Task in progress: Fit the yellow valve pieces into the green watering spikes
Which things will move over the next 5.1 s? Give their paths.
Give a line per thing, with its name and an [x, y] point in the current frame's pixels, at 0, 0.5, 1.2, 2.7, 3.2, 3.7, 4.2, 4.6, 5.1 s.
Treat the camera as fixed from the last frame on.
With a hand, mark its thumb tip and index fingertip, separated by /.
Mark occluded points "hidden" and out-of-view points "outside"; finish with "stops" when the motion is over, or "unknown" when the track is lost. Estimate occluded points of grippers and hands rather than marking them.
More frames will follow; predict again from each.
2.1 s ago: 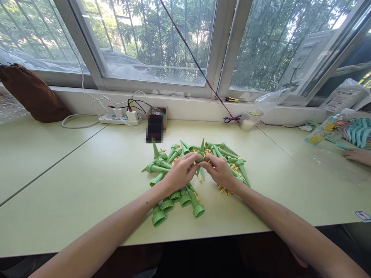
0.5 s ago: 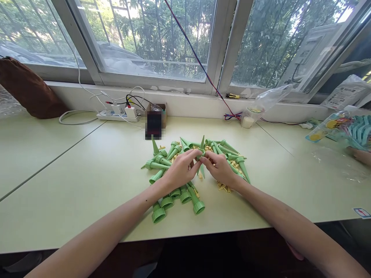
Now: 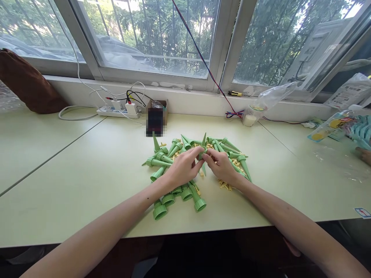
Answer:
left hand: [203, 161]/[206, 157] [201, 160]/[205, 158] [200, 152]/[197, 149] [202, 154]/[194, 160] [203, 156]/[195, 161] [202, 156]/[196, 162] [202, 157]/[196, 164] [202, 156]/[193, 164] [203, 156]/[193, 164]
right hand: [203, 155]/[212, 163] [203, 155]/[213, 163] [204, 154]/[200, 161] [208, 151]/[202, 146] [208, 152]/[207, 152] stops

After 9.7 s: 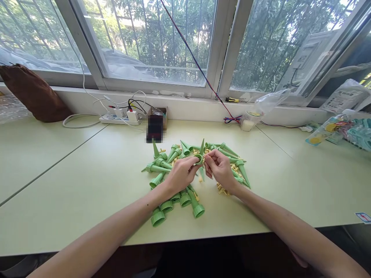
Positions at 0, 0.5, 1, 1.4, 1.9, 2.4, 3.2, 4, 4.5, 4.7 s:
left hand: [200, 164]/[195, 171] [200, 164]/[194, 171] [199, 162]/[195, 167] [200, 164]/[199, 166] [200, 162]/[202, 161] [200, 162]/[201, 166] [198, 160]/[199, 162] stops
right hand: [205, 155]/[208, 161] [206, 155]/[209, 162] [204, 156]/[207, 161] [205, 156]/[206, 161] [205, 157]/[208, 165] [207, 155]/[211, 170] [205, 155]/[208, 166] [206, 156]/[213, 171] [203, 158]/[203, 161] [204, 158]/[205, 164]

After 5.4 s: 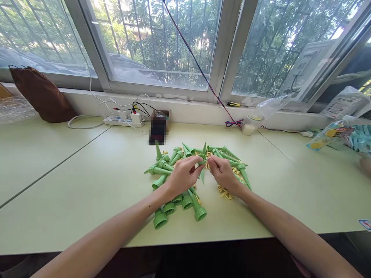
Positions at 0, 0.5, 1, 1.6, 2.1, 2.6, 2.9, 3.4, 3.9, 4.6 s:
left hand: [203, 166]/[203, 165] [203, 167]/[204, 168] [204, 168]/[205, 168] [205, 168]/[207, 170] [196, 168]/[204, 173] [203, 163]/[202, 164] [202, 163]/[204, 164] [202, 166]/[204, 168] [205, 170]/[204, 175] [196, 169]/[205, 173]
right hand: [208, 159]/[215, 170] [208, 158]/[213, 169] [208, 158]/[213, 169] [208, 158]/[212, 170] [206, 160]/[213, 173] [208, 158]/[209, 168] [207, 161]/[207, 168] [210, 158]/[210, 170] [212, 156]/[216, 173] [208, 158]/[216, 173]

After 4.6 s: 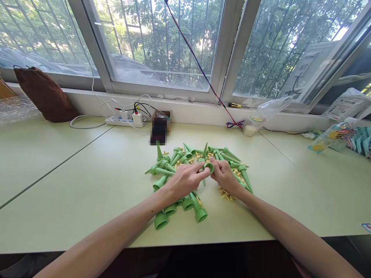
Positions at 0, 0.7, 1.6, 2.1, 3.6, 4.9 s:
green watering spike: [208, 167] [205, 163] [206, 162] [203, 158] [201, 157] [203, 162]
left hand: [197, 170]/[205, 174] [202, 166]/[204, 171] [203, 167]/[206, 171] [201, 165]/[205, 158] [201, 160]/[201, 156] [206, 164]/[198, 173]
right hand: [209, 159]/[217, 174] [209, 160]/[203, 160] [212, 162]/[213, 173] [209, 161]/[207, 164] stops

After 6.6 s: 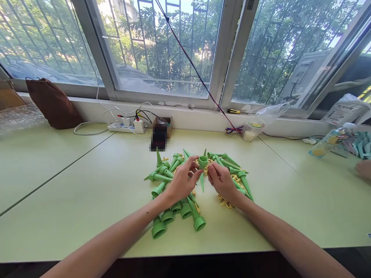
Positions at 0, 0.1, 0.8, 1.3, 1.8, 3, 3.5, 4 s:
right hand: [209, 165]/[212, 177] [206, 167]/[211, 178] [205, 171]/[209, 179] [204, 171]/[208, 179] [204, 171]/[208, 179] [202, 171]/[207, 180] stops

